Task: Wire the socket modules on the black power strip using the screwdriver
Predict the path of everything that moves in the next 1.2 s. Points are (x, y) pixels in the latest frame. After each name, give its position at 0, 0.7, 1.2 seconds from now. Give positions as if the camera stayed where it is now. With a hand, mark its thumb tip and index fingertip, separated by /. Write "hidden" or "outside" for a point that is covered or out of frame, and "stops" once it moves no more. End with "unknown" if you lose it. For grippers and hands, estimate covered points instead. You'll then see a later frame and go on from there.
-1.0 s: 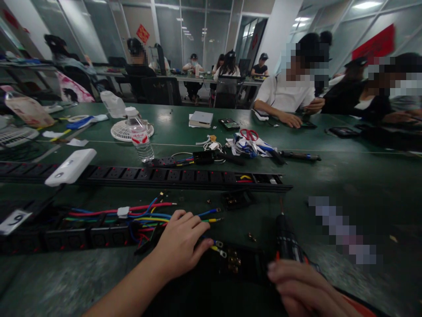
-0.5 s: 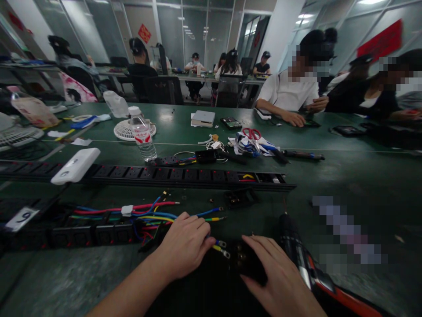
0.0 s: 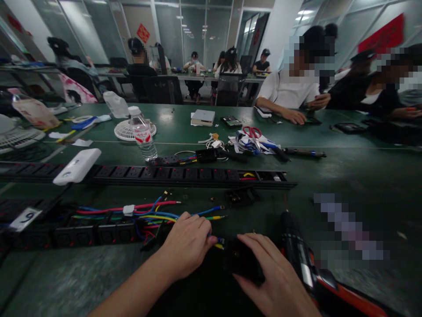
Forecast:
right hand: (248, 269)/(239, 238) (244, 269)/(236, 237) (238, 267)/(230, 234)

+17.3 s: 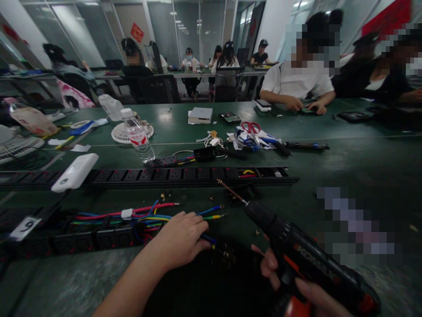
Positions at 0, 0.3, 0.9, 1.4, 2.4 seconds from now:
black and orange cordless screwdriver: hidden (304, 261) (302, 256) (301, 247) (301, 256)
black socket module with brass terminals: (236, 258) (236, 258) (234, 249) (236, 247) (236, 254)
blue and yellow wires with ring terminals: (210, 243) (208, 244) (212, 234) (214, 235) (214, 241)
left hand: (207, 242)/(205, 236) (198, 241)/(198, 238) (201, 232)/(199, 229) (204, 233)/(206, 231) (210, 243)/(219, 236)

